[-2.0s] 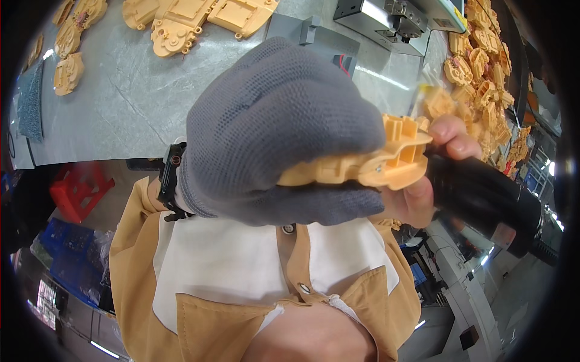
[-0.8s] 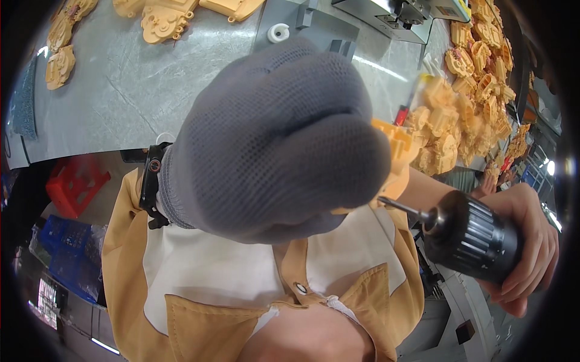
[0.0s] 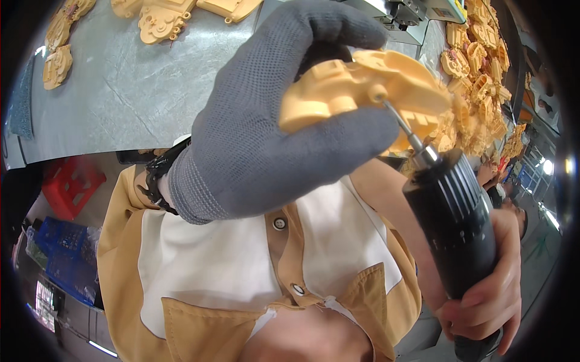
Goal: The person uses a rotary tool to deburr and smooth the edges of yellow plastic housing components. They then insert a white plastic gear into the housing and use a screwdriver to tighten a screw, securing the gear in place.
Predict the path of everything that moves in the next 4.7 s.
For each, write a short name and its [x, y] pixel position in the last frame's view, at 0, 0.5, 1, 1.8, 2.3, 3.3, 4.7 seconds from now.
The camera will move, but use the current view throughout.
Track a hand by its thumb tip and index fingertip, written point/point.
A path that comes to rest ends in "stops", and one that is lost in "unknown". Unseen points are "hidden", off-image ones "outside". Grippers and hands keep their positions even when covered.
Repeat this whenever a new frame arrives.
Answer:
yellow plastic gearbox housing: [367, 91] [366, 89] [363, 105] [366, 96] [350, 69] [387, 103] hidden
black electric screwdriver: [460, 244] [458, 242] [441, 249] [449, 255] [489, 230] [491, 219] [460, 214]
left hand: [361, 130]/[358, 50] [377, 133]/[378, 36] [374, 141]/[370, 59] [371, 116]/[396, 14] [323, 84]/[348, 9] [345, 148]/[359, 89] [360, 182]/[375, 146]
right hand: [449, 356]/[475, 352] outside/[466, 361] outside [441, 356]/[476, 351] [480, 339]/[516, 310] [530, 284]/[541, 265] [522, 271]/[537, 240]

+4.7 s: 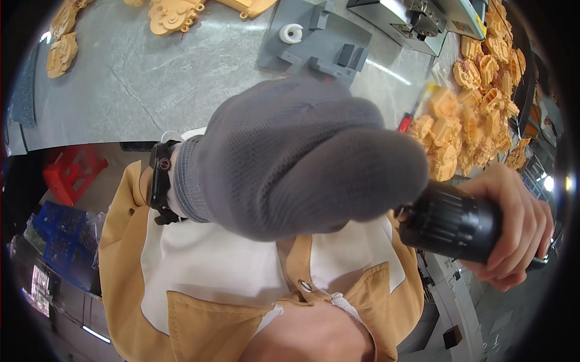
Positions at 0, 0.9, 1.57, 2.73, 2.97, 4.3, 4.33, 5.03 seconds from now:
yellow plastic gearbox housing: hidden [349, 165] [386, 180] [322, 99] [312, 87] [325, 93] [326, 94] [312, 101]
black electric screwdriver: [462, 226] [503, 227] [490, 229] [486, 211] [491, 177] [469, 230] [469, 230] [471, 234]
yellow plastic housing cover: hidden hidden hidden [326, 102] [317, 89] [329, 94] [330, 96] [320, 103]
left hand: [369, 195]/[388, 162] [338, 180]/[365, 137] [361, 208]/[376, 188] [313, 77]/[318, 59] [307, 83]/[314, 69] [329, 108]/[326, 80] [330, 110]/[326, 77] [330, 123]/[320, 62]
right hand: [516, 287]/[533, 259] [532, 282]/[538, 266] [519, 285]/[530, 267] [523, 273]/[535, 253] [527, 232]/[539, 209] [474, 314]/[527, 279] [476, 312]/[526, 280] [468, 321]/[527, 283]

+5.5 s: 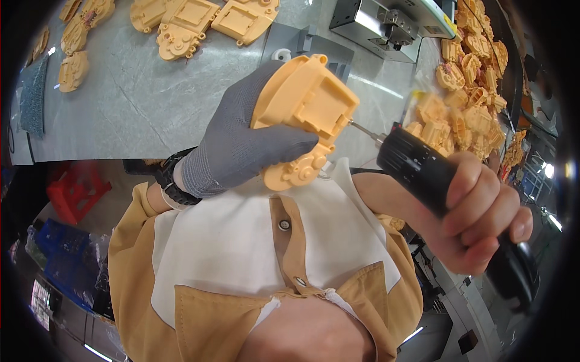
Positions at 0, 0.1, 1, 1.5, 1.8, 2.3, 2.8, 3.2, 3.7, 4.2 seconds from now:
yellow plastic gearbox housing: [303, 118] [307, 112] outside outside outside outside outside outside outside outside
black electric screwdriver: [458, 201] [471, 196] [527, 69] [526, 78] [537, 98] [546, 136] hidden hidden hidden hidden
yellow plastic housing cover: [310, 118] [315, 112] outside outside outside outside outside outside outside outside
left hand: [312, 135]/[316, 78] [317, 128]/[319, 72] outside outside outside outside outside outside outside unknown
right hand: [490, 249]/[522, 230] [498, 237]/[527, 219] unknown

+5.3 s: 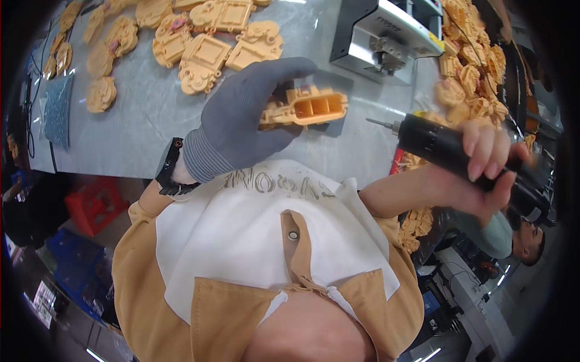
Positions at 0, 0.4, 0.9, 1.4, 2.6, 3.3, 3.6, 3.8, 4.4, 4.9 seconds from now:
yellow plastic gearbox housing: [308, 109] [300, 146] [278, 171] [271, 190] [279, 163] [297, 167] [302, 178] [305, 180] [289, 179] [288, 189]
black electric screwdriver: [471, 163] [412, 125] [371, 113] stops
yellow plastic housing cover: [306, 120] [303, 161] [281, 185] [270, 195] [293, 188] [309, 82] stops
left hand: [293, 127]/[305, 68] [290, 168]/[286, 108] [278, 165]/[285, 146] [257, 178]/[272, 173] [258, 153]/[274, 138] [285, 184]/[317, 137] [296, 197]/[320, 152] [296, 204]/[319, 156] [268, 227]/[318, 189] [298, 196]/[332, 148]
right hand: [509, 177]/[529, 146] [420, 107]/[424, 102] [295, 170]/[306, 158] [283, 186]/[294, 177] [337, 186]/[343, 172] [342, 148]/[338, 127] [330, 155]/[302, 143] [327, 156]/[299, 145] [326, 156]/[299, 152] [319, 156]/[295, 140]

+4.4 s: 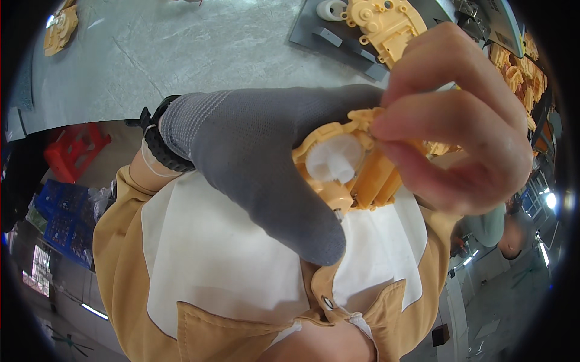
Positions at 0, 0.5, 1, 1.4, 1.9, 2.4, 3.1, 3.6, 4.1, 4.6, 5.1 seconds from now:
yellow plastic gearbox housing: [355, 163] [335, 165] [334, 152] [333, 146] [337, 140] [343, 102] [355, 86] [352, 83] [356, 84] [367, 89] [360, 88]
left hand: [323, 267]/[389, 181] [360, 190]/[405, 112] [356, 160]/[394, 71] [325, 161]/[367, 73] [322, 159]/[366, 68] [312, 98]/[371, 35] outside/[389, 32] [335, 101]/[380, 16] [333, 101]/[384, 26] [357, 123]/[403, 16] [349, 118]/[424, 15]
right hand: [409, 131]/[387, 121] [394, 124]/[381, 95] [375, 108]/[361, 86] [373, 102]/[368, 86] [389, 101]/[389, 92] [424, 82]/[443, 75] [434, 65]/[458, 66] [414, 53]/[431, 47] [420, 61]/[435, 53] [430, 65]/[445, 62] [431, 74]/[440, 71]

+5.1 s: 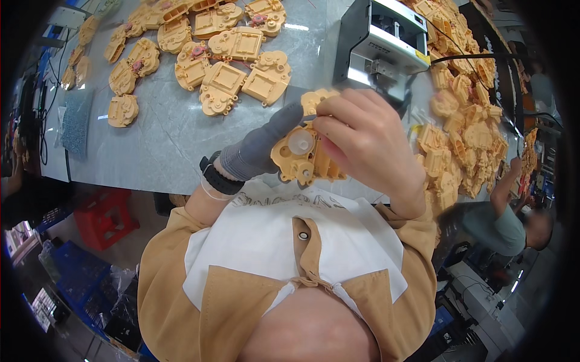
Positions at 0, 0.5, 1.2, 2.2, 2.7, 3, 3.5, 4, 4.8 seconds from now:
yellow plastic gearbox housing: [306, 154] [311, 157] [279, 132] [240, 110] [241, 112] [239, 113] [249, 115] [252, 113] [255, 114]
yellow plastic housing cover: [317, 101] [317, 101] [329, 111] [340, 107] [356, 109] [357, 109] [350, 143] stops
left hand: [310, 173]/[322, 105] [307, 169]/[318, 115] [230, 102]/[283, 114] [190, 92]/[239, 87] [190, 93]/[238, 90] [188, 94]/[228, 90] [194, 95]/[242, 90] [202, 93]/[242, 88] [195, 95]/[240, 88]
right hand: [333, 132]/[329, 129] [329, 132]/[331, 129] [333, 136]/[344, 89] [342, 117]/[346, 105] [371, 114]/[374, 109] [371, 120]/[376, 112] [331, 121]/[341, 111] [330, 119]/[338, 110] [312, 62]/[311, 50]

